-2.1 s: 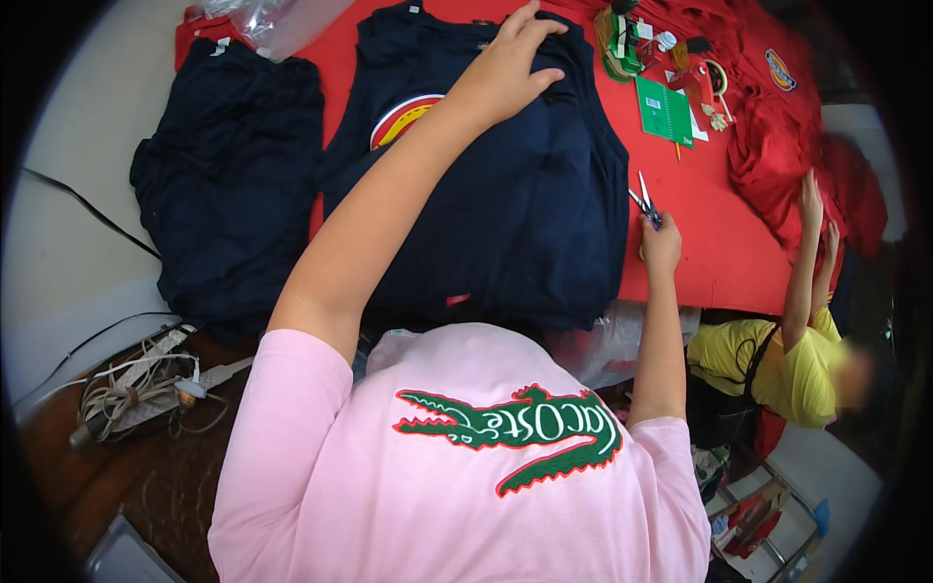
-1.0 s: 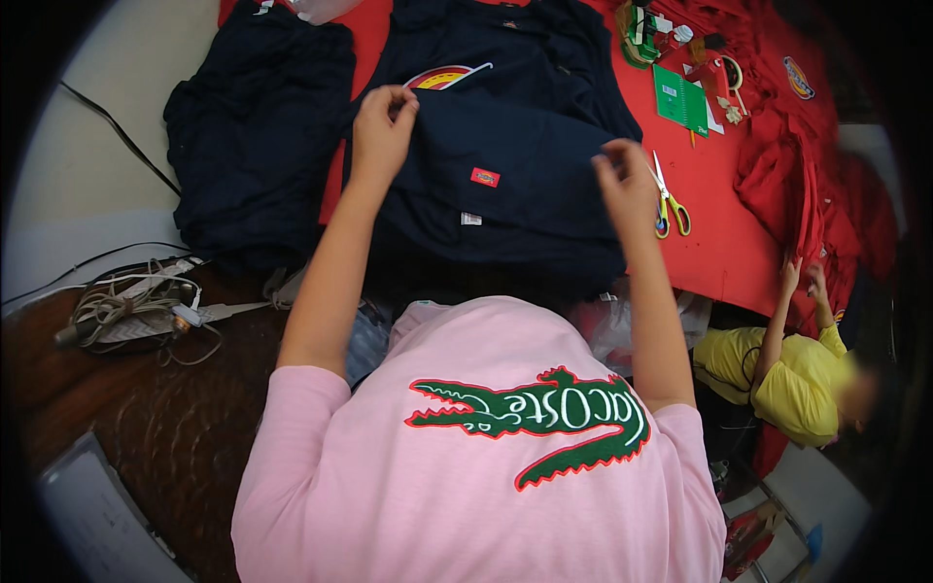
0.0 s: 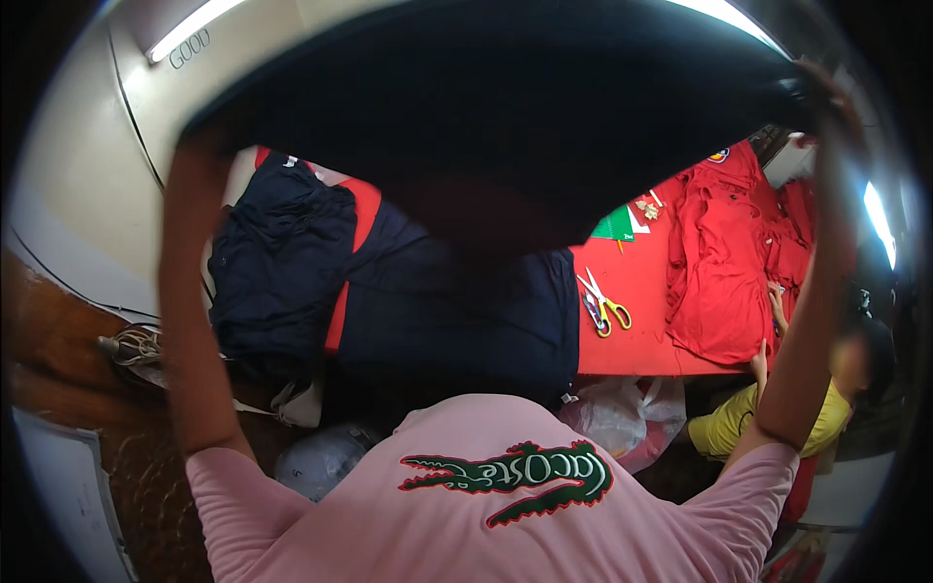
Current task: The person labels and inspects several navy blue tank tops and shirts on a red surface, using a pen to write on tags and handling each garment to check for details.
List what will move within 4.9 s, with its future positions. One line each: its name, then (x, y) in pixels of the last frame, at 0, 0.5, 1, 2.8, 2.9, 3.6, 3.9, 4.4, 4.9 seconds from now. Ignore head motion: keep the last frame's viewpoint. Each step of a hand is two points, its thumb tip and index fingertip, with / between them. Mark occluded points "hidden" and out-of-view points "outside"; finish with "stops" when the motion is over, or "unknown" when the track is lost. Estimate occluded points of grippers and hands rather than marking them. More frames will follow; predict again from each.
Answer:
navy tank top with large Dickies logo: (488, 124) (524, 158) (495, 199) (457, 312) (457, 309) (459, 290) (466, 281) (460, 253) (461, 224)
left hand: (234, 163)/(231, 144) (114, 126)/(122, 83) (182, 54)/(188, 36) (343, 339)/(345, 336) (346, 321)/(350, 318) (371, 281)/(355, 282) (412, 230)/(408, 240) (404, 184)/(429, 186) (381, 154)/(395, 158)
right hand: (801, 105)/(790, 80) (863, 154)/(850, 128) (786, 72)/(768, 61) (588, 314)/(588, 312) (584, 300)/(586, 298) (553, 267)/(557, 281) (548, 221)/(542, 233) (522, 209)/(494, 213) (565, 156)/(542, 161)

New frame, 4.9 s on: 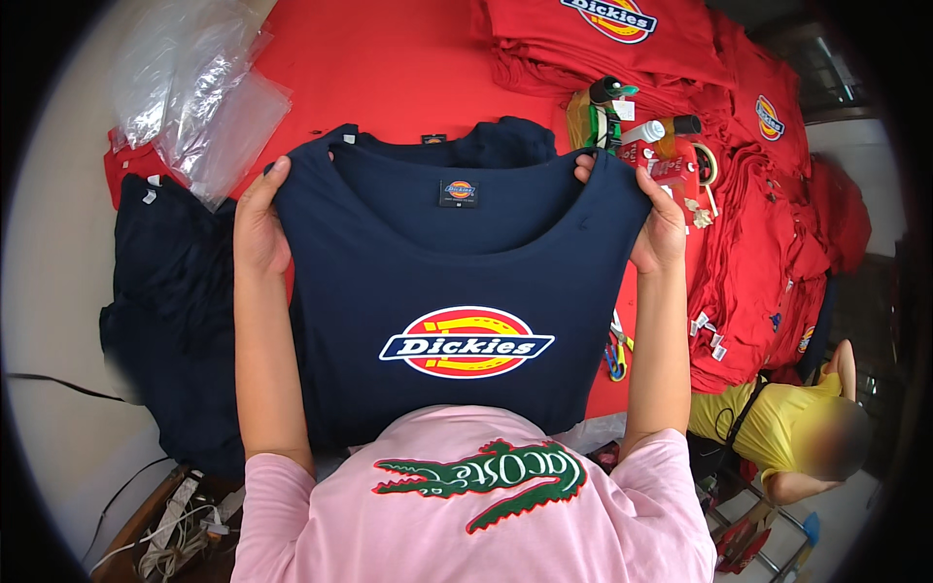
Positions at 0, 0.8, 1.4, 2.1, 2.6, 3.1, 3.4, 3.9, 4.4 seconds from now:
navy tank top with large Dickies logo: (459, 328) (454, 331) (462, 348) (457, 346) (455, 344) (445, 336) (440, 352) (442, 348) (437, 364)
left hand: (282, 161)/(311, 154) (342, 193)/(330, 196) (426, 268)/(418, 236) (537, 315)/(536, 267) (311, 361)/(308, 346) (290, 364)/(295, 351) (303, 341)/(307, 335) (301, 335)/(297, 341) (304, 398)/(309, 392)
right hand: (643, 165)/(596, 156) (540, 221)/(547, 215) (624, 330)/(618, 330) (584, 355)/(598, 336) (580, 273)/(582, 253) (698, 293)/(687, 305) (602, 322)/(601, 315) (592, 325)/(602, 332) (595, 370)/(593, 371)

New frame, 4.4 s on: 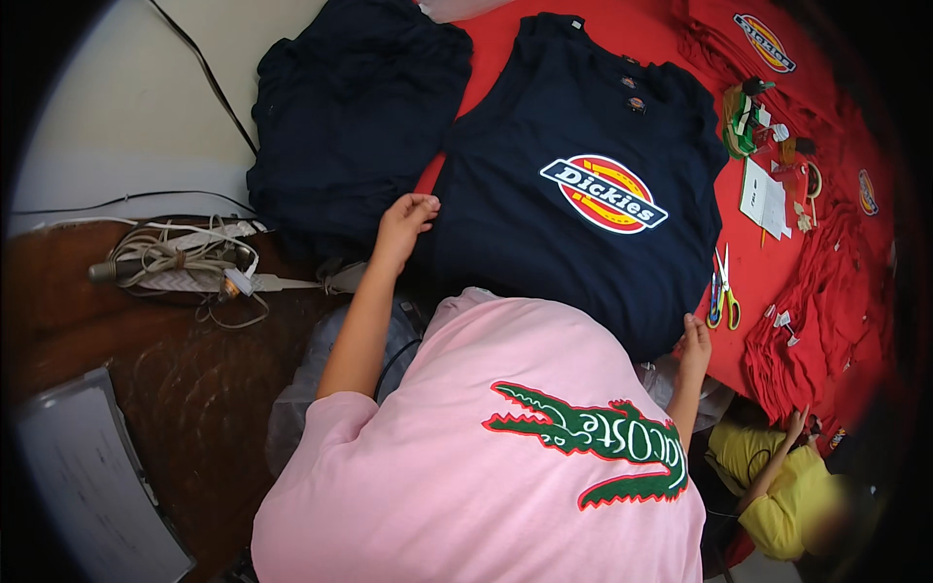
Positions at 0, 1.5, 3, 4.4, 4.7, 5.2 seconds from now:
left hand: (431, 197)/(433, 201) (440, 201)/(444, 209) (496, 184)/(505, 169) (581, 185)/(584, 140) (581, 185)/(581, 138) (492, 193)/(490, 147)
right hand: (691, 315)/(687, 317) (685, 318)/(675, 312) (660, 249)/(666, 225) (659, 115)/(662, 115) (781, 185)/(764, 176) (643, 299)/(667, 272)

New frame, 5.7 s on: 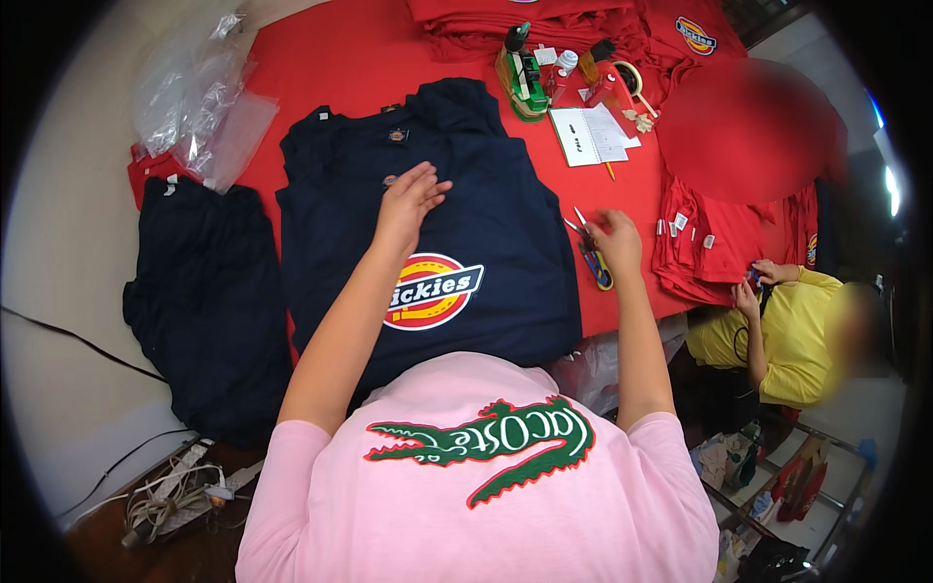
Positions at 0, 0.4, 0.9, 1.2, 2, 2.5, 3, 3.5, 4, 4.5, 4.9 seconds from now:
blue thread snips: (590, 258) (587, 254) (500, 177) (479, 175) (479, 173) (480, 173) (485, 171) (486, 169) (482, 171) (471, 176) (474, 177)
left hand: (433, 176)/(434, 166) (453, 166)/(451, 162) (466, 182)/(467, 174) (462, 181)/(464, 173) (460, 179)/(456, 170) (457, 180)/(455, 172) (461, 170)/(465, 165) stops
right hand: (595, 225)/(601, 215) (588, 260)/(596, 253) (497, 185)/(499, 187) (472, 182)/(480, 187) (477, 184)/(485, 174) (480, 180)/(487, 176) (477, 181)/(484, 180) (479, 178)/(481, 180) (474, 178)/(478, 182) (466, 184)/(472, 182) (470, 181)/(478, 176)

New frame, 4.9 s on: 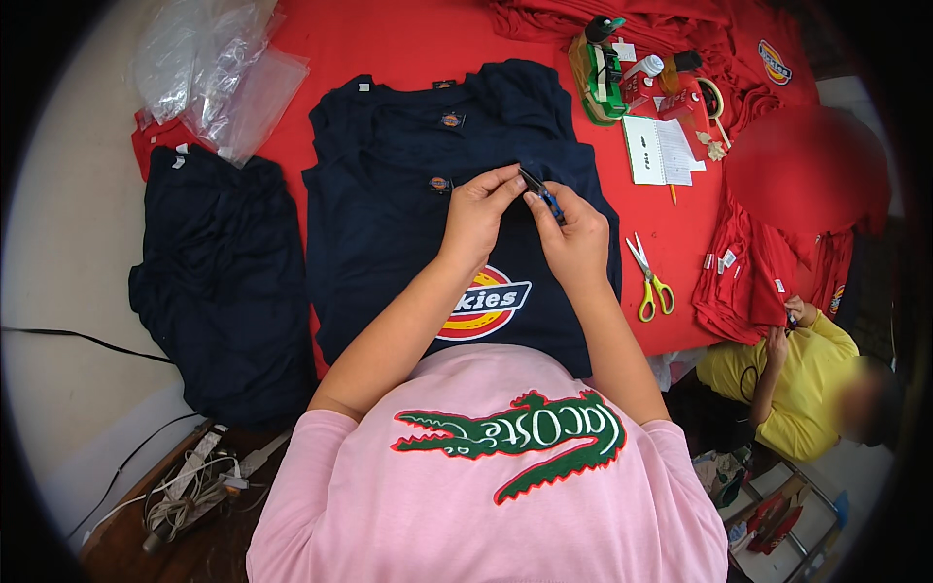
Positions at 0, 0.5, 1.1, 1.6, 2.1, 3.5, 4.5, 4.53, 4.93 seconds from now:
navy tank top with large Dickies logo: (481, 291) (485, 290) (483, 289) (463, 287) (459, 291) outside (322, 64) stops
plain navy tank top: (445, 141) (445, 141) (445, 141) (445, 141) (445, 141) (445, 141) (456, 258) (456, 261) (461, 283)
blue thread snips: (542, 195) (546, 194) (548, 195) (651, 251) (630, 278) stops
left hand: (522, 180)/(523, 169) (525, 180)/(525, 168) (525, 181)/(526, 168) (421, 248)/(419, 225) (343, 353)/(327, 347) (103, 103)/(105, 104) (344, 298)/(319, 273) (343, 298)/(316, 273) (322, 280)/(310, 279)
right hand: (533, 195)/(542, 188) (534, 199)/(544, 192) (538, 197)/(544, 197) (642, 243)/(649, 242) (600, 319)/(610, 313) outside (577, 282)/(598, 258) (576, 280)/(598, 257) (601, 284)/(609, 272)

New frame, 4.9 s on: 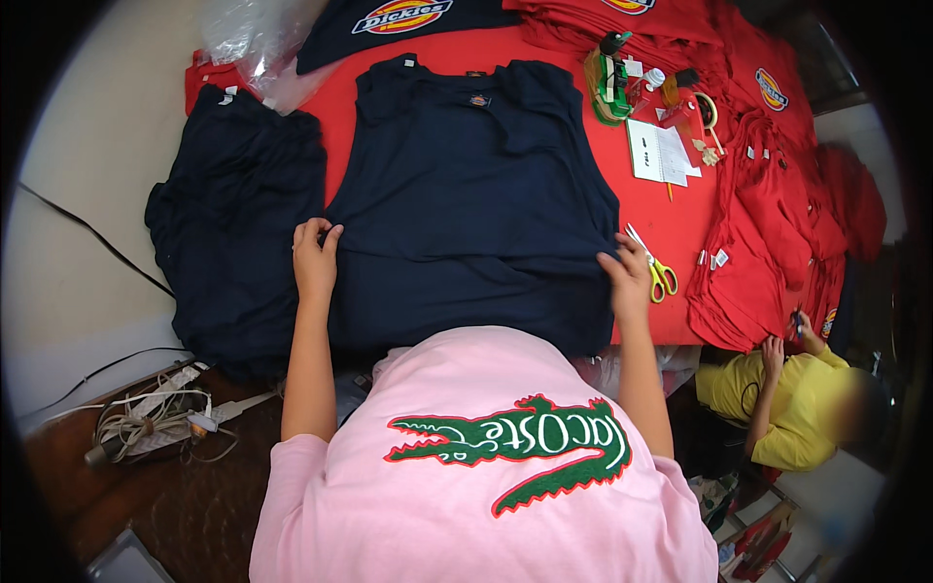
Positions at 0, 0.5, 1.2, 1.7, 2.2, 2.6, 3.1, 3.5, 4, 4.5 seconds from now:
plain navy tank top: (471, 240) (478, 265) (486, 258) (477, 248) (451, 259) (456, 276) (472, 279) stops
blue thread snips: (628, 255) (628, 255) (628, 263) (648, 242) (472, 183) (506, 191) (479, 223) (474, 217) (489, 222) (489, 225)
left hand: (338, 229)/(326, 227) (374, 263)/(369, 253) (404, 182)/(403, 161) (404, 159)/(389, 147) (432, 179)/(439, 179) (439, 216)/(445, 214) (442, 224)/(455, 190) stops
right hand: (601, 261)/(608, 252) (590, 268)/(595, 256) (639, 257)/(644, 249) (646, 241)/(644, 235) (456, 191)/(461, 183) (486, 205)/(497, 200) (479, 239)/(474, 242) (477, 231)/(471, 239) (477, 234)/(473, 233) (476, 235)/(474, 231)

